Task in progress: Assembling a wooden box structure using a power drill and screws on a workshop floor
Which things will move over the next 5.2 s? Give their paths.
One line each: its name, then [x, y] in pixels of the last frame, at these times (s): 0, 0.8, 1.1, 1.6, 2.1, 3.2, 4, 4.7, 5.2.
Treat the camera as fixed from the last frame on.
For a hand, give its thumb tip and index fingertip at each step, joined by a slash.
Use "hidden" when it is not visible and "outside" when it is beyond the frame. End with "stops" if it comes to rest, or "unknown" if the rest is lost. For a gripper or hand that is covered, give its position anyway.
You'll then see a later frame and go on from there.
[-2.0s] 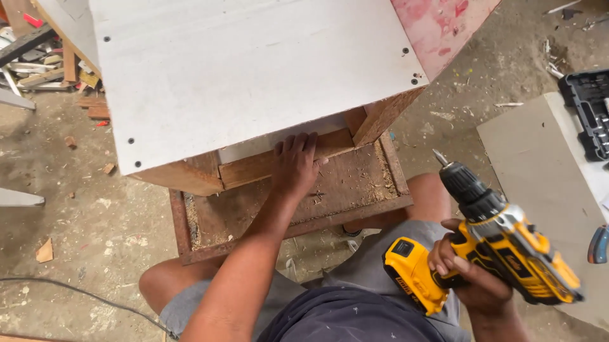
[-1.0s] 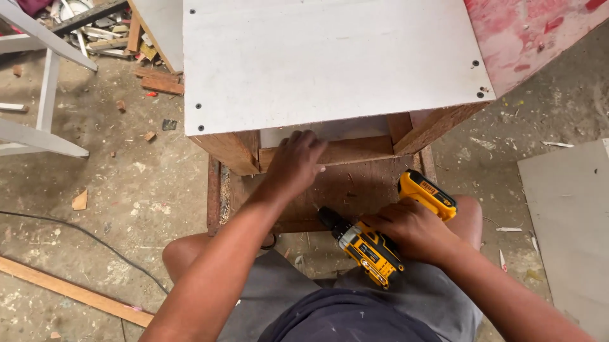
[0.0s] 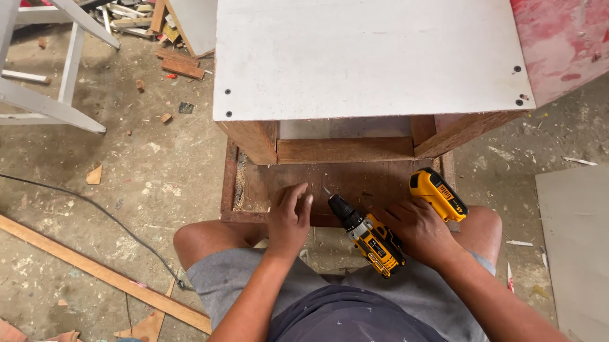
yellow and black cordless drill: [383, 237] [447, 262] [449, 219] [441, 211] [442, 228] stops
wooden box with white panels: [369, 71] [369, 71] [369, 71] [369, 71] [369, 71] [360, 19] [364, 14] outside outside
left hand: [307, 195]/[306, 182] [316, 169]/[313, 169] [291, 193]/[283, 188] [271, 187]/[256, 180] [288, 170]/[249, 155] [268, 91]/[253, 75] [211, 57]/[174, 36] outside [296, 38]/[279, 5]
right hand: [390, 220]/[378, 214] [461, 282]/[457, 240] [449, 246]/[468, 206] [455, 224]/[462, 197] [387, 175]/[381, 161] [354, 114]/[338, 102] [364, 152]/[343, 137] [370, 24]/outside [396, 12]/outside

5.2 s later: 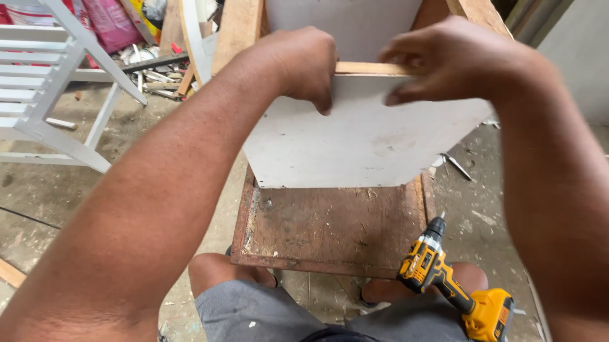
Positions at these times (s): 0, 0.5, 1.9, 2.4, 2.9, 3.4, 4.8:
wooden box with white panels: [352, 90] [362, 82] [355, 71] [344, 78] [366, 77] stops
left hand: [326, 117]/[315, 97] [349, 107]/[329, 83] [394, 114]/[378, 87] [396, 104]/[376, 90] [397, 107]/[385, 82] [398, 109]/[384, 84] [396, 110]/[387, 90]
right hand: [393, 107]/[389, 66] [397, 104]/[453, 82] outside [526, 40]/[507, 27] [431, 86]/[433, 52] [415, 95]/[430, 77] [423, 95]/[435, 75]

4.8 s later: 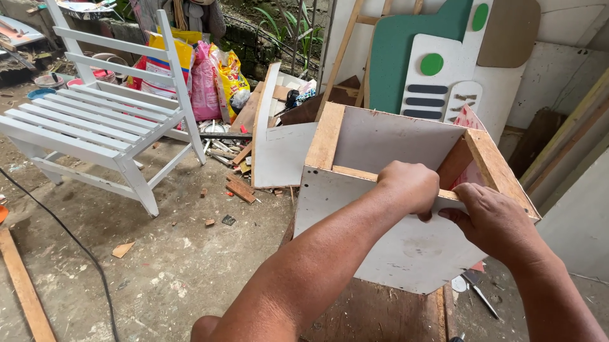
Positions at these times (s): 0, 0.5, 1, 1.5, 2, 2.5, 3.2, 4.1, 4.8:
wooden box with white panels: [404, 190] [403, 190] [398, 190] [392, 189] [395, 207] [411, 191] [414, 189] [408, 191] [404, 188]
small black screw: hidden hidden hidden hidden hidden [460, 272] [494, 221] [486, 223] [481, 224]
left hand: [427, 221]/[421, 204] [428, 222]/[421, 203] [437, 225]/[433, 207] [429, 228]/[424, 203] [434, 232]/[427, 201] [461, 232]/[424, 204] [476, 218]/[432, 211] [471, 217]/[434, 210] [450, 218]/[438, 209]
right hand: [449, 215]/[460, 202] [449, 212]/[464, 207] [452, 217]/[458, 192] [526, 262]/[525, 255] outside [464, 274]/[462, 265] [494, 226]/[499, 223] [488, 228]/[482, 228] [483, 228]/[487, 228]

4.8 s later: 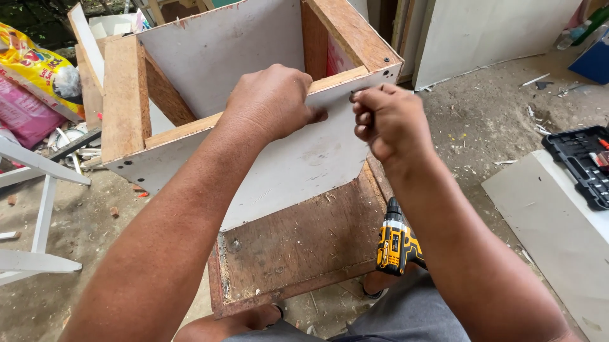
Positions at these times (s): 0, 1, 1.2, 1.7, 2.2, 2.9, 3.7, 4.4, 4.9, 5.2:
wooden box with white panels: [257, 105] [252, 109] [255, 106] [257, 105] [261, 116] stops
small black screw: [353, 96] [345, 98] [348, 95] [353, 95] [338, 222] [365, 205] [394, 188] stops
left hand: [320, 110]/[305, 106] [314, 113]/[293, 109] [311, 112]/[293, 111] [321, 115]/[294, 109] [323, 115]/[293, 108] [322, 116]/[290, 111] stops
right hand: [357, 99]/[361, 97] [349, 97]/[356, 97] [348, 96]/[355, 103] [355, 100]/[355, 101] [345, 224]/[339, 222] [400, 182]/[398, 176] [394, 188]/[392, 183] [394, 189]/[390, 185] [392, 180]/[392, 186] [391, 186]/[393, 186]

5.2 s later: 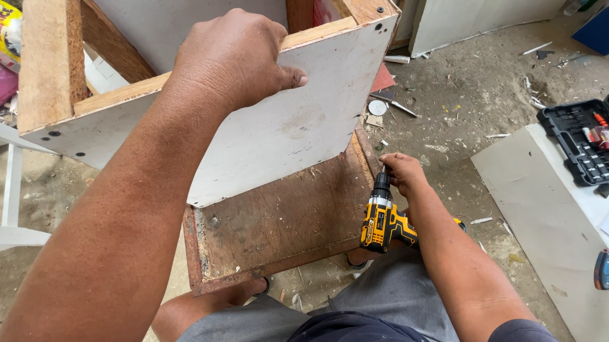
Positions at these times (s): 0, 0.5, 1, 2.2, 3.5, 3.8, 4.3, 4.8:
wooden box with white panels: [231, 76] [232, 76] [233, 75] [241, 67] [239, 59] stops
small black screw: [383, 161] [383, 162] hidden [376, 113] [342, 59] stops
left hand: [303, 81]/[265, 72] [302, 82]/[264, 73] [304, 81]/[266, 72] [293, 59]/[312, 33] [330, 61]/[303, 48] [330, 59]/[305, 48] stops
right hand: [381, 160]/[382, 160] [380, 158]/[381, 158] [399, 150]/[398, 149] [374, 123]/[376, 109] [348, 68]/[350, 60] [347, 69]/[349, 62] stops

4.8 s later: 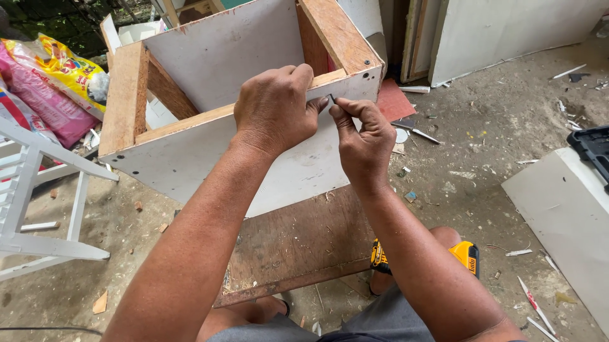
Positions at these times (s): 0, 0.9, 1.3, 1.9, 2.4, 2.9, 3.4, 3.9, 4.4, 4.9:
yellow and black cordless drill: [382, 256] [382, 256] [382, 256] [382, 256] [398, 248] [418, 212] [403, 198] [411, 207] [399, 201] [395, 200]
left hand: [324, 100]/[306, 91] [300, 95]/[323, 90] [320, 97]/[334, 90] [318, 87]/[334, 89] [302, 81]/[330, 93] [304, 84]/[328, 94] [316, 95]/[337, 86] [307, 85]/[330, 93] stops
right hand: [334, 106]/[338, 103] [331, 108]/[335, 102] [331, 103]/[336, 102] [347, 110]/[349, 100] [413, 264]/[411, 227] [383, 223]/[383, 221] [369, 212]/[375, 210] [374, 210]/[381, 216] [365, 212]/[375, 194] [361, 213]/[370, 198]

